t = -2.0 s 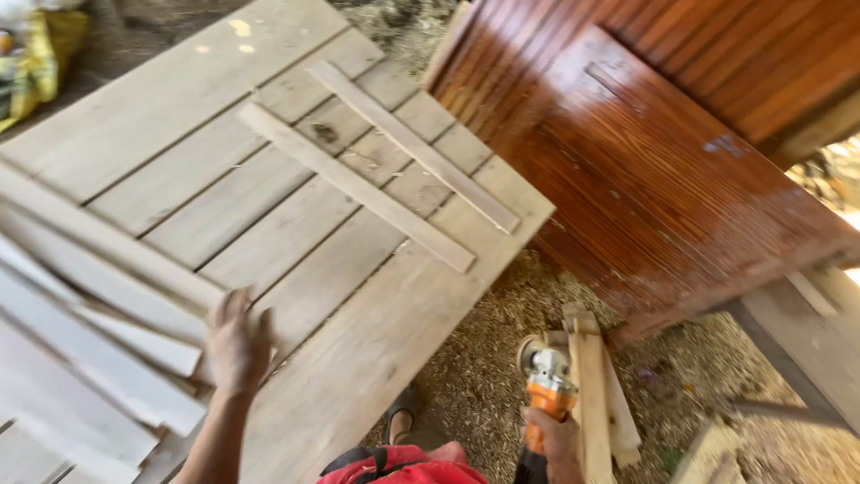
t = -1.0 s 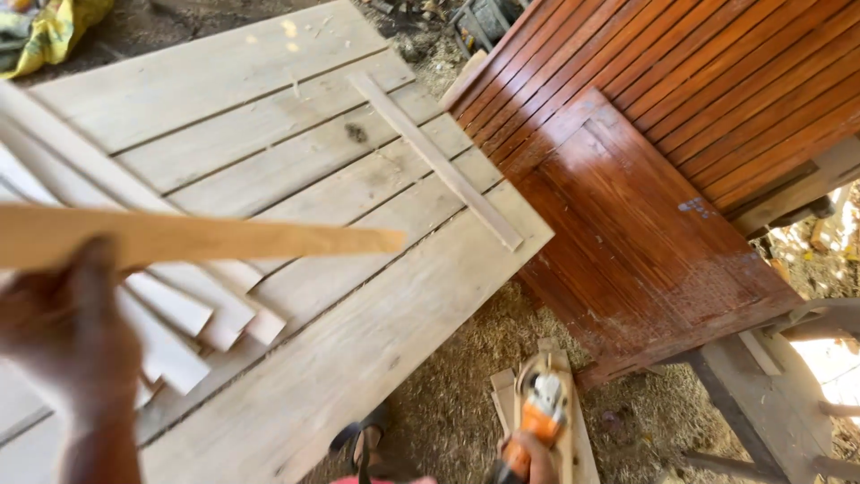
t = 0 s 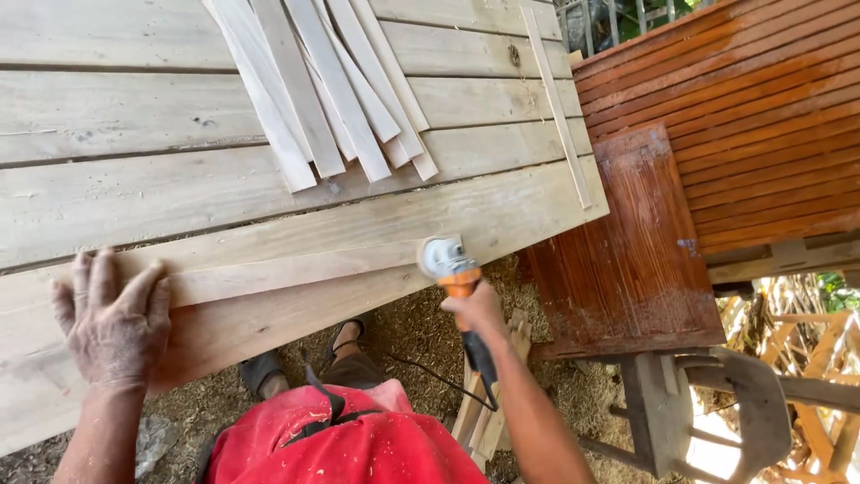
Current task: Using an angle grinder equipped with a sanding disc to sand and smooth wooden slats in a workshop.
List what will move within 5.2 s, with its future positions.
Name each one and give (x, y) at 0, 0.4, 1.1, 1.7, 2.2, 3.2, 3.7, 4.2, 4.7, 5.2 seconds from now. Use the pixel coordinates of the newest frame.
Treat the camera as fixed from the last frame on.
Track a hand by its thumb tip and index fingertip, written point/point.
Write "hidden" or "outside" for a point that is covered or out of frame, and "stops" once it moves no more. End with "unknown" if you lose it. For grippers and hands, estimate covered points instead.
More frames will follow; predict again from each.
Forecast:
orange angle grinder: (458, 281) (315, 301) (460, 275) (494, 275) (390, 285) (487, 273) (467, 267) (338, 299) (255, 333) (234, 345)
pale wooden slat: (262, 274) (249, 272) (269, 270) (280, 276) (283, 276) (296, 272) (291, 278) (254, 298) (260, 291) (258, 298)
left hand: (168, 283)/(153, 274) (162, 280)/(156, 275) (149, 298)/(144, 287) (160, 305)/(153, 294) (187, 299)/(181, 293) (183, 301)/(176, 292) (165, 315)/(150, 302) (165, 324)/(170, 315) (142, 329)/(116, 278) (97, 338)/(78, 277)
right hand: (444, 308)/(458, 289) (330, 335)/(342, 288) (450, 301)/(464, 284) (478, 293)/(493, 288) (390, 322)/(404, 289) (482, 299)/(493, 282) (458, 294)/(473, 279) (337, 336)/(355, 296) (260, 375)/(276, 323) (235, 389)/(254, 331)

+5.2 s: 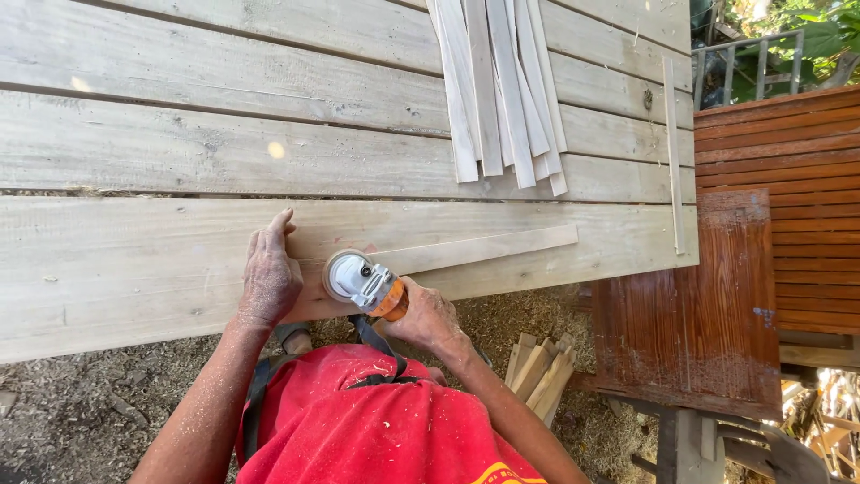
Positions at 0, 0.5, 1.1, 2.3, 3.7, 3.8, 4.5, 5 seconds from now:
orange angle grinder: (380, 293) (418, 293) (525, 273) (545, 277) (532, 275) (510, 280) (507, 292) (562, 284)
pale wooden slat: (417, 258) (429, 257) (442, 252) (410, 240) (432, 235) (444, 247) (435, 262) (425, 263)
left hand: (281, 261)/(286, 209) (325, 272)/(333, 262) (347, 284)/(344, 251) (317, 249)/(308, 219) (380, 243)/(373, 235) (386, 250)/(380, 241) (378, 263)/(374, 254) (364, 265)/(357, 264)
right hand: (380, 328)/(394, 286) (417, 326)/(428, 286) (519, 299)/(530, 274) (532, 298)/(544, 291) (521, 297)/(532, 287) (500, 305)/(514, 291) (505, 320)/(517, 293) (553, 309)/(562, 293)

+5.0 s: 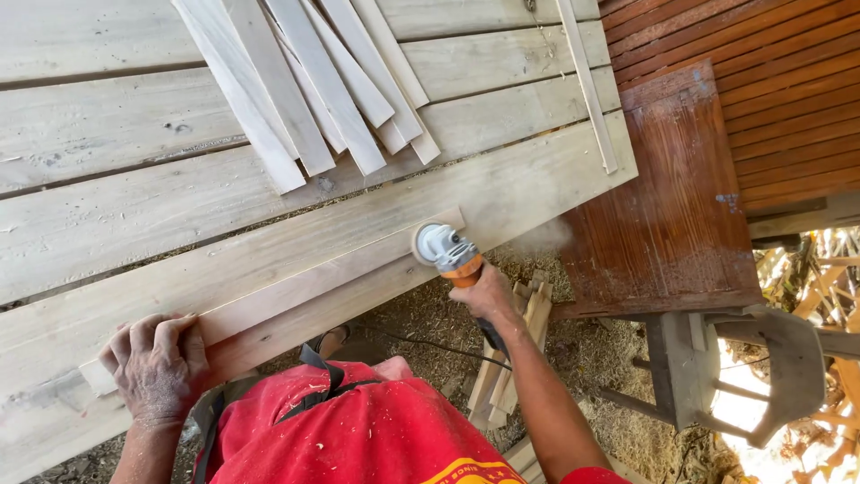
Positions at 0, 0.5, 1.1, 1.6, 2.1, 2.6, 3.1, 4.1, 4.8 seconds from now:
orange angle grinder: (461, 263) (492, 250) (381, 277) (397, 273) (480, 251) (391, 312) (498, 325) (326, 298) (427, 266)
pale wooden slat: (282, 296) (285, 290) (279, 297) (280, 294) (280, 292) (286, 308) (60, 293) (203, 304) (196, 309)
left hand: (196, 328)/(184, 332) (196, 325)/(185, 330) (199, 327)/(190, 323) (192, 328)/(186, 326) (189, 329)/(183, 331) (232, 346)/(206, 323) (119, 309)/(93, 287) (164, 332)/(76, 300) (173, 337)/(77, 302)
right hand: (454, 296)/(466, 272) (478, 273)/(493, 260) (383, 314)/(396, 280) (398, 306)/(410, 279) (464, 278)/(477, 264) (390, 346)/(401, 320) (474, 338)/(484, 326) (331, 336)/(346, 292) (418, 297)/(435, 274)

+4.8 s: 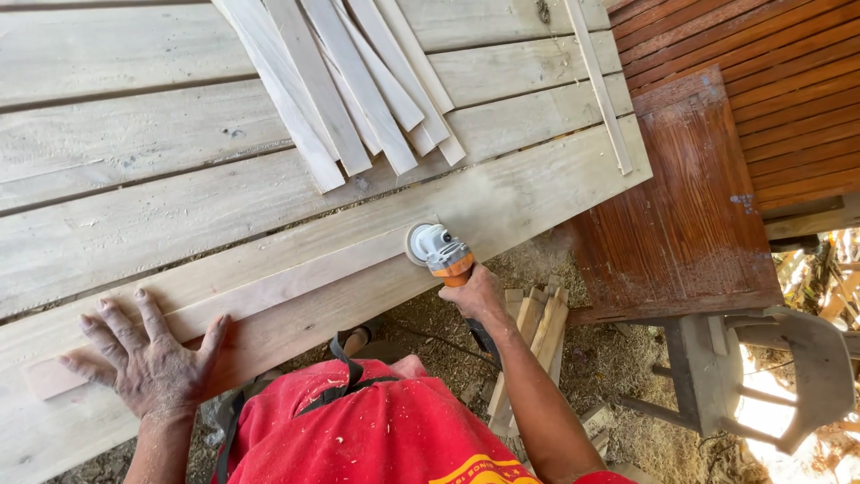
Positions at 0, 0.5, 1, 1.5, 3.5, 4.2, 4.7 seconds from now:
orange angle grinder: (451, 263) (481, 257) (370, 292) (459, 249) (571, 346) (534, 274) (476, 269)
pale wooden slat: (242, 301) (248, 297) (246, 297) (242, 290) hidden (330, 97) (330, 97)
pale wooden slat: (595, 73) (595, 73) (595, 73) (595, 73) (588, 19) (302, 282) (320, 279)
left hand: (223, 325)/(140, 293) (224, 324)/(143, 292) (210, 322)/(142, 291) (212, 333)/(174, 302) (597, 18)/outside (209, 348)/(206, 370) (240, 305)/(234, 311)
right hand: (444, 293)/(459, 272) (466, 281)/(480, 270) (379, 322)/(388, 284) (447, 278)/(459, 264) (553, 362)/(553, 361) (519, 292)/(529, 285) (471, 302)/(486, 278)

